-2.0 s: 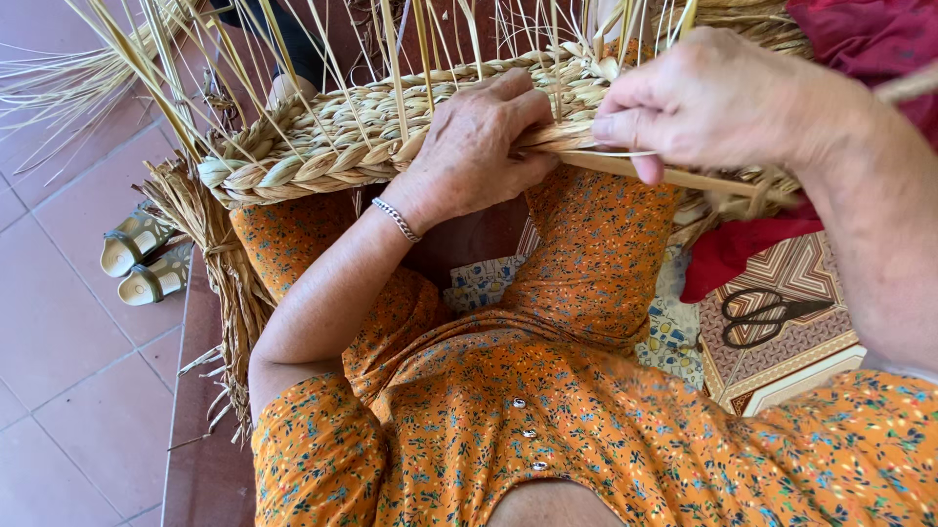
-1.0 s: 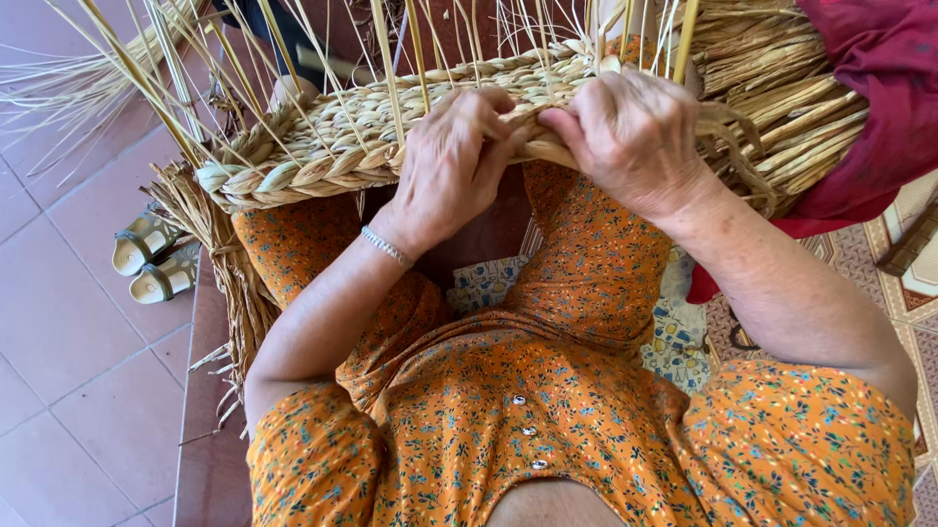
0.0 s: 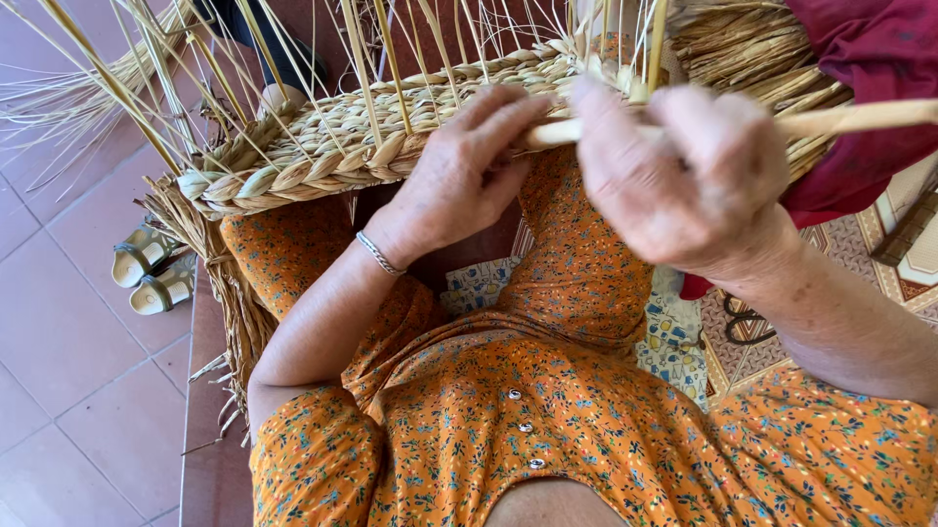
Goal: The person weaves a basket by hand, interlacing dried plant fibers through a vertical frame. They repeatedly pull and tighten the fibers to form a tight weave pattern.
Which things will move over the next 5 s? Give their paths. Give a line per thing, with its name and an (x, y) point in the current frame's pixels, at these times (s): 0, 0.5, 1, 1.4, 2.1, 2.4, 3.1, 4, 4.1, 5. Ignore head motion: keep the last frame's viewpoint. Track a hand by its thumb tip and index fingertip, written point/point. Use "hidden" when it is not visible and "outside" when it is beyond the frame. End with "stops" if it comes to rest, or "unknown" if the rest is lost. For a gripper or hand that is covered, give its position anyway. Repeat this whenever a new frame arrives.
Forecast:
woven basket on a stick frame: (393, 129) (392, 128) (397, 127) (397, 127) (401, 127) (396, 124) (409, 121) (404, 122) (402, 120) (444, 122)
dried fiber weaving strands: (616, 132) (606, 129) (600, 144) (603, 136) (619, 129) (620, 119) (626, 124) (639, 136) (646, 135) (676, 171)
left hand: (518, 165)/(538, 110) (531, 121)/(528, 99) (531, 93)/(523, 80) (528, 87)/(534, 67) (575, 173)/(577, 122) (582, 111)/(578, 85) (577, 79)/(564, 67) (605, 147)/(582, 121) (611, 143)/(582, 120) (587, 107)/(586, 88)
right hand: (587, 136)/(612, 105) (617, 123)/(637, 99) (597, 122)/(624, 132) (612, 110)/(621, 113) (629, 95)/(648, 85) (638, 101)/(649, 112) (639, 117)/(660, 96) (666, 68)/(684, 59) (673, 73)/(679, 83) (741, 76)/(726, 102)

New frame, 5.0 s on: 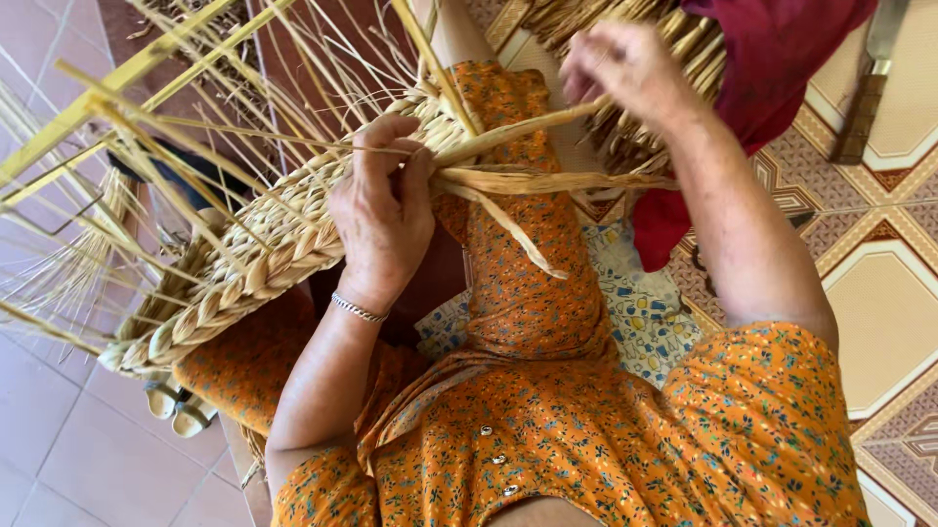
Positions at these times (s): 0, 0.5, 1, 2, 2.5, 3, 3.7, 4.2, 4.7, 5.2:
woven basket on a stick frame: (286, 220) (290, 206) (267, 205) (262, 220) (260, 215) (269, 214) (291, 201) (296, 191) (286, 202) (229, 104)
dried fiber weaving strands: (528, 176) (525, 173) (513, 156) (481, 136) (499, 123) (460, 95) (500, 80) (511, 93) (531, 52) hidden
left hand: (423, 149)/(407, 137) (427, 157)/(412, 142) (425, 158)/(416, 145) (424, 120)/(353, 61) (443, 158)/(444, 106) (435, 116)/(405, 100) (460, 95)/(452, 89) (475, 70)/(465, 122) (447, 80)/(440, 101) unknown
right hand: (580, 48)/(580, 75) (578, 5)/(573, 20) (636, 13)/(653, 24) (480, 165)/(509, 120) (520, 128)/(491, 108) (457, 67)/(447, 69) (526, 55)/(497, 33) outside/(524, 29) outside outside

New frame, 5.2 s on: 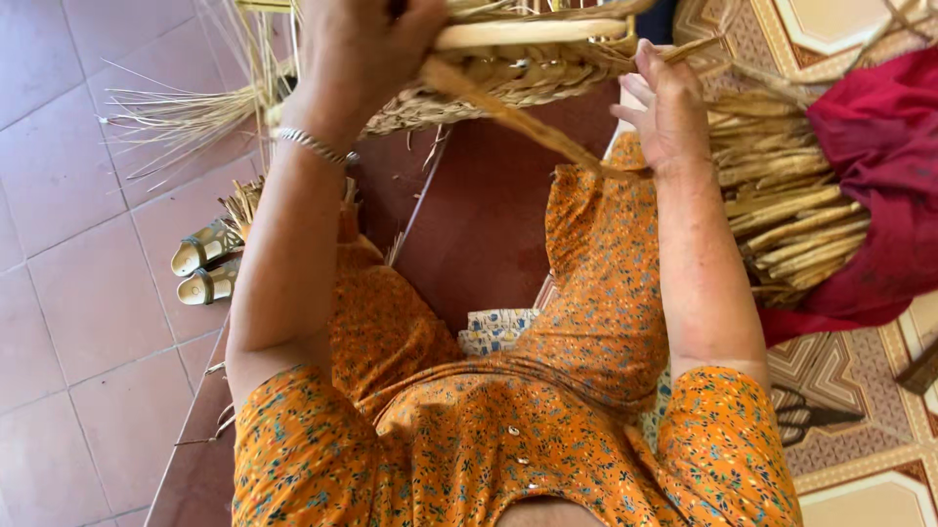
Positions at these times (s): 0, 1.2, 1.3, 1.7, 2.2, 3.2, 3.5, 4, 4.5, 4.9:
woven basket on a stick frame: (462, 59) (400, 119) (401, 121) (382, 122) (384, 124) (390, 119) (390, 119) (394, 114) (395, 118) (379, 122)
dried fiber weaving strands: hidden (380, 188) (362, 203) (379, 161) (392, 162) (391, 150) (379, 162) (388, 167) (410, 153) (370, 168)
right hand: (651, 50)/(646, 43) (403, 238)/(407, 192) (368, 258)/(354, 187) (323, 182)/(314, 177) (391, 152)/(382, 145) (389, 122)/(397, 125) (372, 152)/(399, 134) (380, 154)/(414, 146) (388, 185)/(373, 171) (381, 169)/(370, 159)

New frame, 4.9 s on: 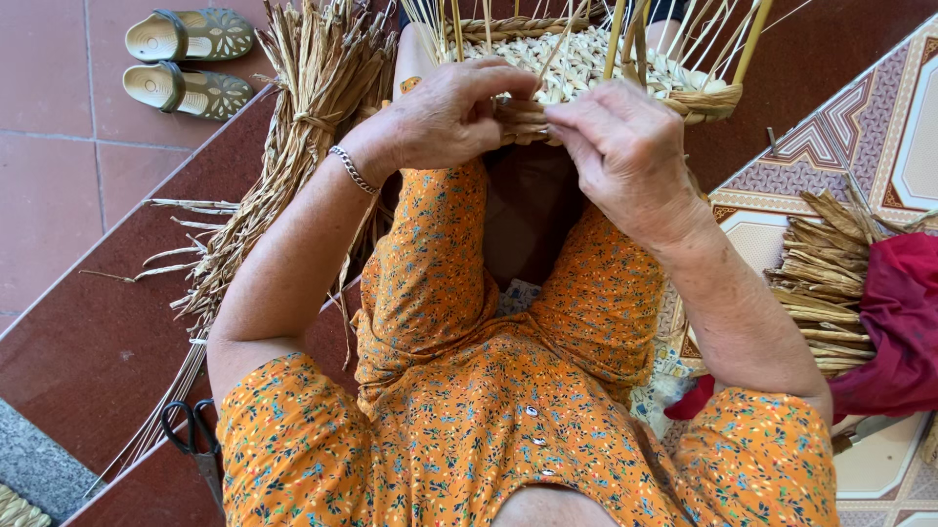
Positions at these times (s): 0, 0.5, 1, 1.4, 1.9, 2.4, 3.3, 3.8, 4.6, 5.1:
woven basket on a stick frame: (586, 73) (589, 78) (597, 76) (635, 96) (635, 93) (613, 92) (614, 69) (592, 61) (595, 68) (582, 74)
dried fiber weaving strands: (542, 120) (594, 142) (553, 140) (618, 179) (595, 192) (582, 186) (569, 125) (534, 125) (583, 110) (610, 138)
left hand: (495, 122)/(531, 85) (536, 110)/(543, 81) (522, 110)/(513, 102) (533, 95)/(531, 87) (517, 94)/(521, 73) (494, 94)/(494, 81) (504, 114)/(517, 107) (523, 100)/(523, 82) (535, 116)/(562, 67) (563, 136)/(557, 115)
right hand: (558, 128)/(556, 112) (576, 102)/(577, 91) (553, 120)/(590, 121) (726, 227)/(722, 234) (809, 292)/(804, 289) (800, 271)/(799, 265) (590, 110)/(613, 112) (539, 99)/(559, 100) (594, 91)/(601, 76) (626, 111)/(638, 124)

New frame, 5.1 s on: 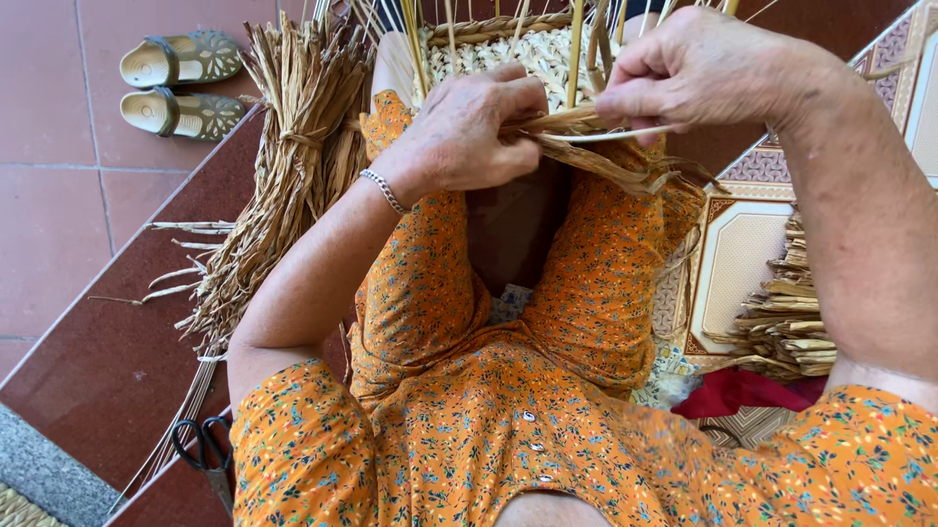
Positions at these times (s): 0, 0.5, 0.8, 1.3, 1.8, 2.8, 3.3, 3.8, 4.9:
woven basket on a stick frame: (550, 73) (562, 73) (580, 72) (623, 90) (601, 78) (552, 60) (559, 62) (564, 66) (541, 65)
dried fiber weaving strands: (586, 135) (581, 119) (586, 146) (615, 215) (597, 204) (526, 125) (582, 117) (628, 102) (589, 98)
left hand: (537, 138)/(529, 117) (530, 110)/(519, 97) (523, 95)/(518, 76) (520, 109)/(522, 73) (497, 114)/(485, 98) (500, 146)/(500, 137) (501, 90)/(502, 3) (537, 129)/(541, 93) (474, 118)/(474, 66)
right hand: (600, 104)/(615, 116) (578, 107)/(615, 97) (593, 145)/(620, 150) (750, 245)/(742, 252) (884, 161)/(883, 166) (519, 112)/(541, 113) (571, 179)/(599, 145) (680, 67)/(694, 53) (578, 41)/(565, 26)

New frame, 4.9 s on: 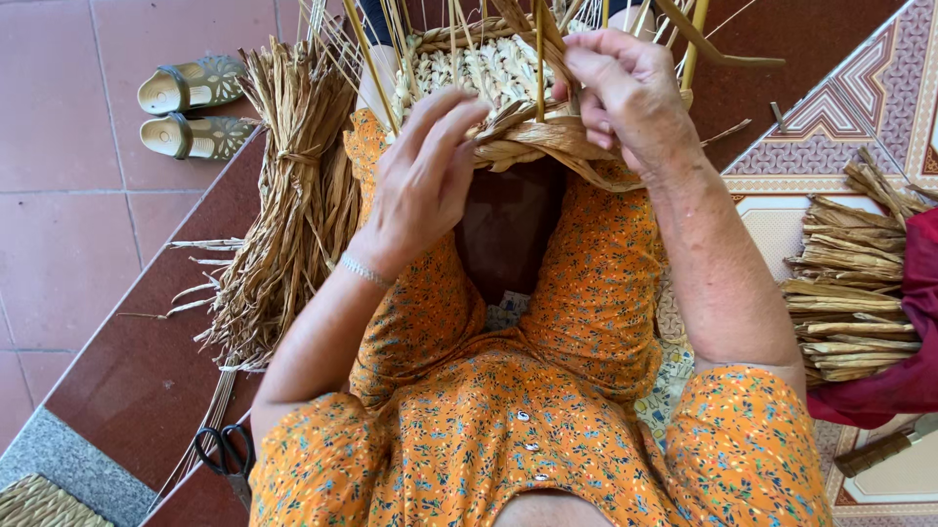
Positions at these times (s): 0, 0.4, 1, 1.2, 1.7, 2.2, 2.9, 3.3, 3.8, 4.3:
woven basket on a stick frame: (531, 85) (517, 82) (500, 84) (507, 82) (505, 84) (503, 85) (514, 89) (524, 86) (516, 81) (512, 82)
dried fiber weaving strands: (579, 117) (574, 121) (566, 130) (580, 131) (626, 146) (613, 146) (611, 148) (611, 126) (609, 119) (580, 151)
left hand: (461, 137)/(460, 88) (374, 102)/(374, 98) (349, 85)/(357, 78) (352, 88)/(358, 81) (461, 87)/(448, 75) (531, 91)/(493, 117) (540, 138)/(564, 102) (571, 184)/(583, 131) (555, 137)/(562, 113) (541, 103)/(539, 84)
right hand: (567, 62)/(554, 47) (589, 47)/(579, 41) (625, 122)/(598, 132) (653, 118)/(626, 128) (805, 164)/(789, 157) (556, 214)/(581, 190) (589, 200)/(599, 164) (634, 73)/(630, 64) (626, 113)/(630, 90) (573, 121)/(607, 131)

